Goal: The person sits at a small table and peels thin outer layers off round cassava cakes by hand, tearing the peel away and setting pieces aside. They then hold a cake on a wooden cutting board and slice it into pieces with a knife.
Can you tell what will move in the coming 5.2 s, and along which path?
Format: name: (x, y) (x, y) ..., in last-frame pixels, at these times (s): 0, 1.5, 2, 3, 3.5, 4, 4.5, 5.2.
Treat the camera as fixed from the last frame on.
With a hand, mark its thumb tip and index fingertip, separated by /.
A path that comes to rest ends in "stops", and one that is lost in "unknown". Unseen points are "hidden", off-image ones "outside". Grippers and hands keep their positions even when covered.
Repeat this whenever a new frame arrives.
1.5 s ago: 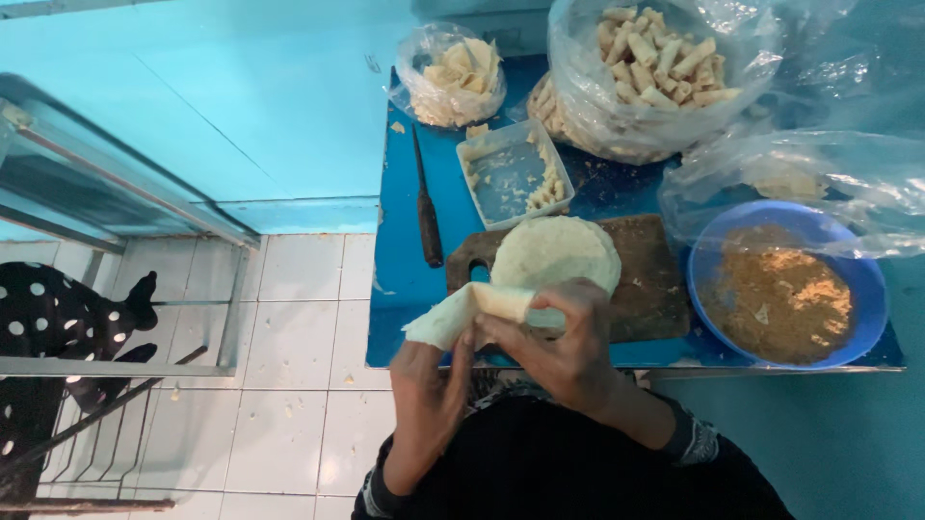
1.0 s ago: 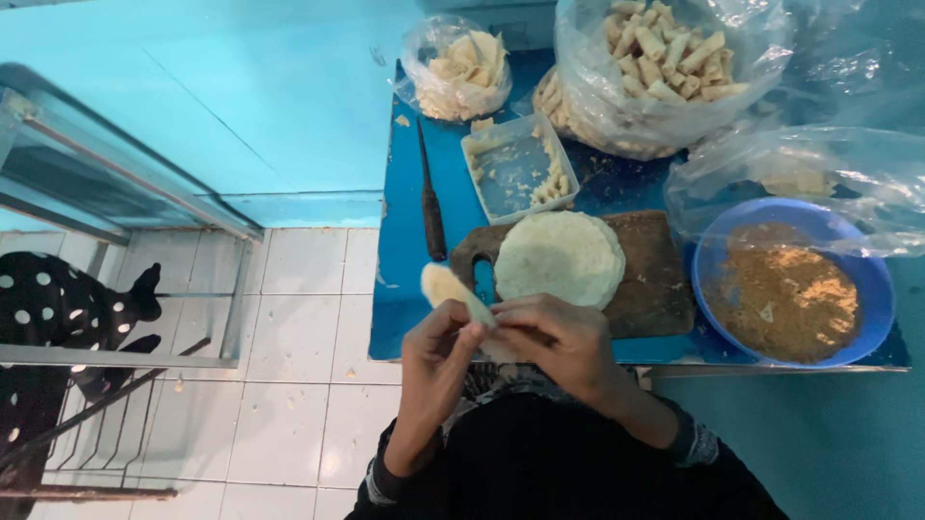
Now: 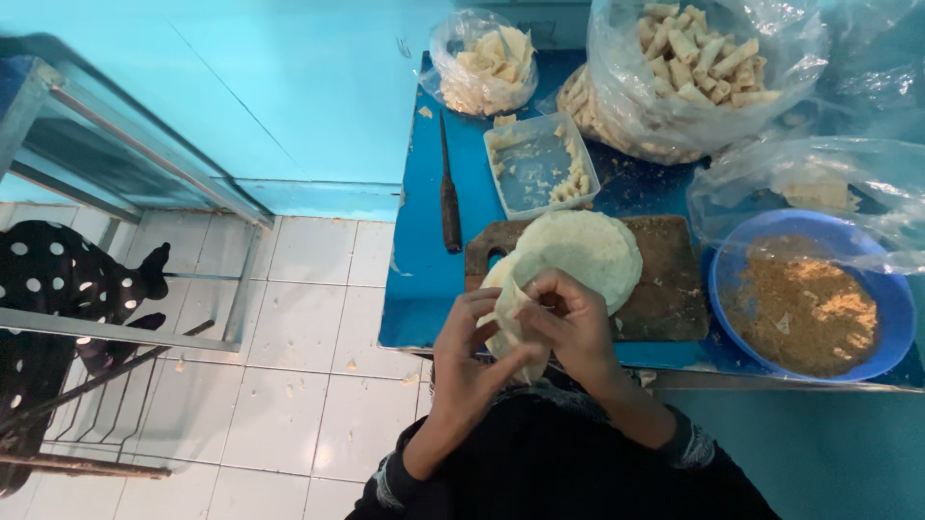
thin round cassava sheet: (516, 311) (535, 320) (542, 335) (546, 352) (676, 284) (590, 259) (575, 267) (574, 274)
thin round cassava sheet: (512, 311) (527, 316) (519, 328) (475, 338) (376, 323) (415, 307) (429, 310) (481, 305)
thin round cassava sheet: (509, 311) (524, 316) (516, 328) (472, 338) (373, 323) (412, 307) (426, 310) (478, 305)
left hand: (527, 348)/(504, 311) (515, 323)/(522, 311) (527, 318)/(518, 295) (444, 353)/(440, 339) (326, 347)/(317, 322) (378, 299)/(381, 289) (397, 299)/(395, 286) (454, 313)/(464, 289)
right hand: (523, 308)/(528, 305) (528, 307)/(543, 280) (548, 291)/(549, 287) (552, 314)/(552, 288) (710, 250)/(716, 236) (589, 281)/(581, 265) (532, 299)/(545, 273) (554, 369)/(546, 342)

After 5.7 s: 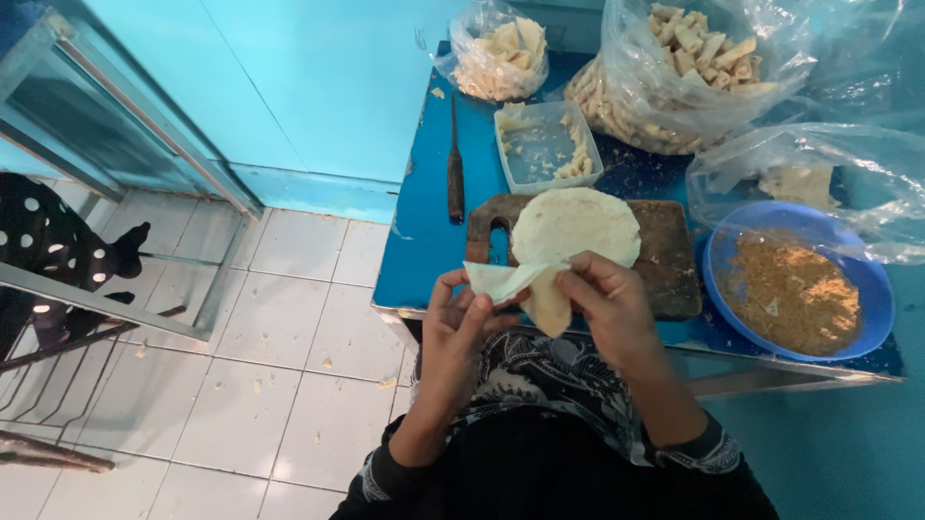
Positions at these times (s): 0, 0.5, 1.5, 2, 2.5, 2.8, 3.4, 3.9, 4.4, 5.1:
thin round cassava sheet: (532, 289) (510, 298) (530, 325) (541, 326) (551, 361) (540, 344) (556, 328) (538, 294) (579, 328) (641, 283)
thin round cassava sheet: (513, 286) (510, 293) (526, 329) (527, 330) (513, 357) (505, 336) (486, 343) (493, 317) (471, 329) (370, 331)
left hand: (482, 295)/(480, 274) (494, 311)/(509, 308) (517, 347)/(515, 342) (488, 329)/(499, 338) (493, 340)/(501, 346) (519, 346)/(504, 322) (490, 337)/(492, 289) (491, 309)/(432, 256) (451, 325)/(463, 234) (389, 326)/(419, 269)
right hand: (564, 278)/(558, 275) (551, 329)/(553, 321) (537, 346)/(548, 332) (582, 327)/(578, 317) (556, 339)/(563, 329) (538, 356)/(558, 313) (579, 324)/(588, 266) (532, 324)/(565, 258) (613, 341)/(594, 237) (684, 311)/(658, 204)

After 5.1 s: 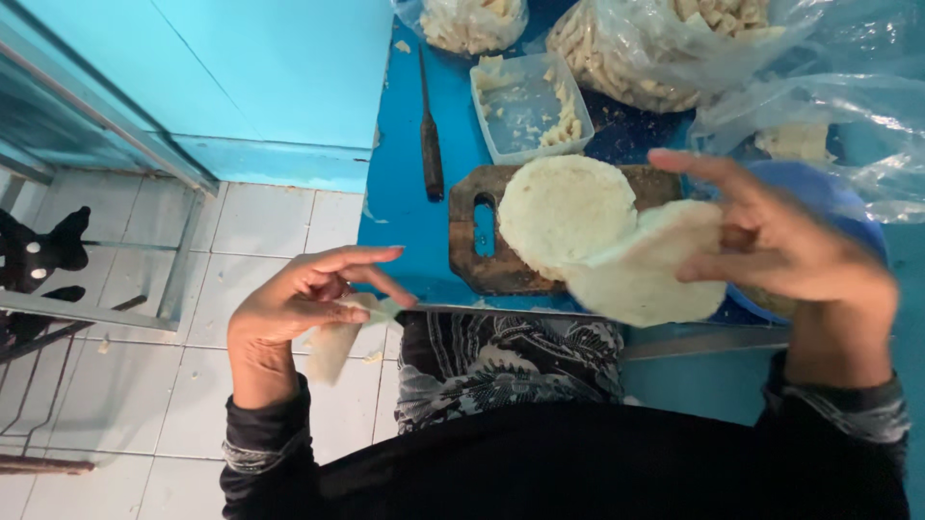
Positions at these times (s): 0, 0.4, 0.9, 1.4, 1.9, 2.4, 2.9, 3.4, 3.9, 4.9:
knife with dark wooden handle: (429, 127) (429, 127) (429, 127) (429, 127) (429, 127) (429, 127) (429, 127) (429, 127) (429, 127) (637, 150)
thin round cassava sheet: (647, 266) (592, 211) (556, 201) (558, 206) (566, 210) (618, 220) (618, 220) hidden hidden hidden
thin round cassava sheet: (347, 326) (362, 304) (347, 288) (345, 292) (351, 283) (522, 249) (570, 165) (567, 214) stops
left hand: (368, 319)/(395, 254) (368, 278)/(390, 251) (328, 280)/(332, 239) (331, 286)/(336, 249) (330, 271)/(334, 233) (505, 210)/(524, 189) (537, 210)/(548, 197) (531, 270)/(551, 247) (560, 294)/(556, 250) (503, 239)/(493, 222)
right hand: (681, 281)/(653, 167) (605, 191)/(589, 116) (589, 193)/(576, 113) (586, 186)/(575, 107) (613, 240)/(602, 221) (569, 252)/(557, 186) (621, 201)/(616, 191) (630, 247)/(619, 236) (625, 239)/(609, 224) (652, 199)/(661, 173)

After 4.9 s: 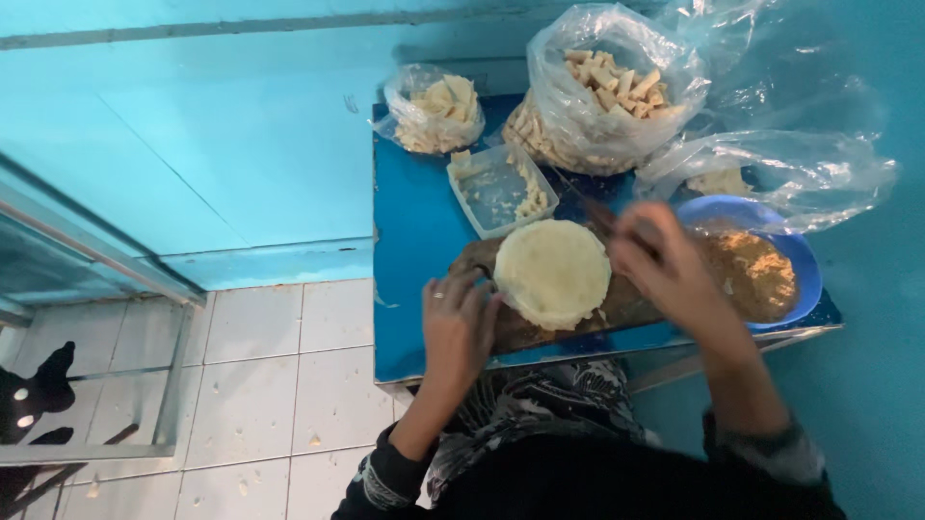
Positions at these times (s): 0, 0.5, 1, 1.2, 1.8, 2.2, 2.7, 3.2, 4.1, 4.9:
knife with dark wooden handle: (596, 212) (597, 309) (659, 289) (663, 289) (657, 300) (670, 305) (639, 309) (650, 309) (591, 316) (582, 323)
stack of round pale cassava sheets: (552, 273) (552, 275) (542, 273) (538, 274) (540, 270) (573, 250) (556, 277) (573, 263) (550, 279) (546, 285)
left hand: (499, 301)/(488, 288) (521, 288)/(496, 265) (506, 271)/(470, 229) (505, 276)/(471, 229) (504, 274)/(475, 219) (558, 237)/(522, 178) (526, 284)/(503, 247) (553, 267)/(550, 236) (524, 302)/(509, 276) (514, 343)/(535, 310)
right hand: (616, 247)/(618, 226) (628, 366)/(641, 326) (675, 335)/(678, 301) (680, 337)/(682, 303) (672, 345)/(671, 311) (689, 350)/(688, 317) (655, 340)/(649, 300) (659, 339)/(658, 298) (621, 362)/(615, 319) (608, 369)/(604, 320)

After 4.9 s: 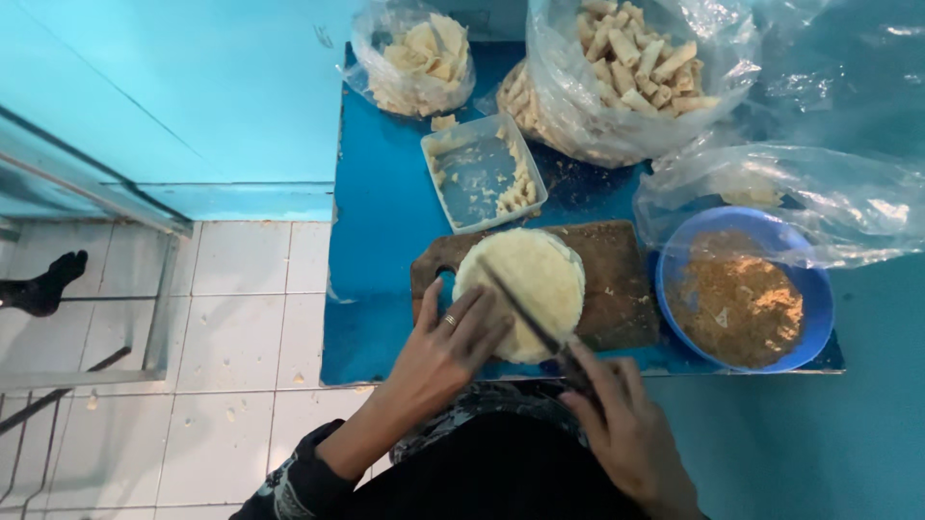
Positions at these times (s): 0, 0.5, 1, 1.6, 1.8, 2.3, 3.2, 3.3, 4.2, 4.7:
knife with dark wooden handle: (552, 344) (546, 334) (622, 287) (603, 277) stops
stack of round pale cassava sheets: (519, 295) (521, 297) (519, 295) (519, 279) (520, 270) (531, 238) (519, 290) (514, 306) (525, 279) (555, 212)
torn ragged cassava sheet: hidden hidden hidden hidden hidden (535, 282) (533, 141) (433, 202) (411, 272) (411, 272)
left hand: (479, 347)/(506, 315) (487, 352)/(509, 317) (527, 370)/(537, 331) (522, 332)/(528, 307) (518, 292)/(508, 283) (509, 246)/(493, 225) (524, 325)/(532, 302) (524, 342)/(532, 315) (521, 307)/(520, 286) (498, 214)/(498, 202)
right hand: (575, 392)/(578, 339) (566, 389)/(572, 340) (630, 344)/(640, 298) (550, 362)/(554, 296) (544, 303)/(551, 280) (541, 264)/(544, 227) (547, 187)/(542, 179) (451, 256)/(447, 230) (552, 319)/(546, 273) (596, 214)/(588, 190)

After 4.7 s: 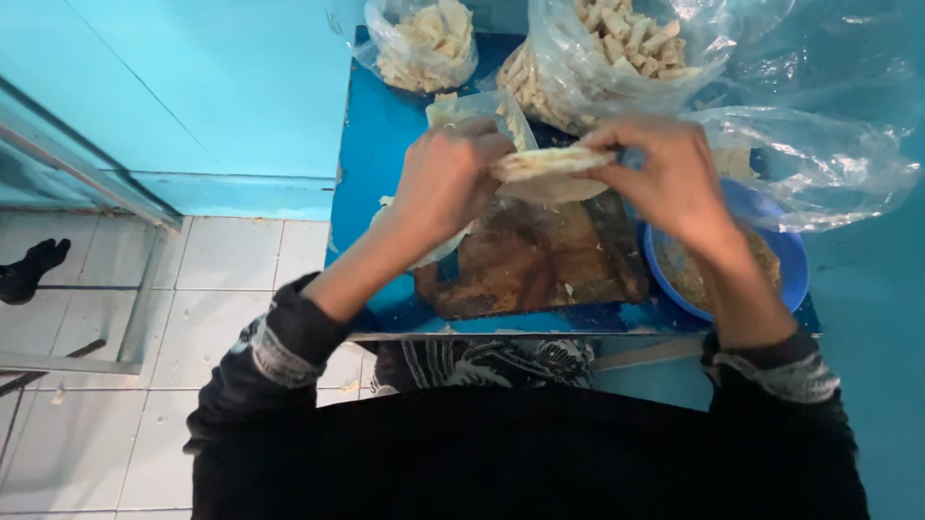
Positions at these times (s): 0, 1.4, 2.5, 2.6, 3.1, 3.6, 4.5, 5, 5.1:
knife with dark wooden handle: (614, 238) (614, 238) (610, 243) (561, 265) (553, 266) (543, 276) (544, 264) (550, 263) (550, 269)
stack of round pale cassava sheets: (551, 170) (517, 257) (523, 261) (524, 261) (523, 265) (522, 266) (516, 265) stops
left hand: (497, 173)/(497, 161) (465, 309)/(462, 294) (484, 254)/(481, 240) (482, 259)/(481, 241) (469, 300)/(482, 270) (473, 297)/(484, 265) (474, 269)/(498, 237) (475, 264)/(500, 235) (476, 262)/(502, 233)
right hand: (588, 172)/(581, 149) (556, 304)/(548, 289) (608, 293)/(616, 244) (578, 330)/(575, 277) (575, 347)/(575, 290) (567, 362)/(555, 302) (566, 338)/(542, 281) (564, 330)/(545, 273) (575, 340)/(550, 284)

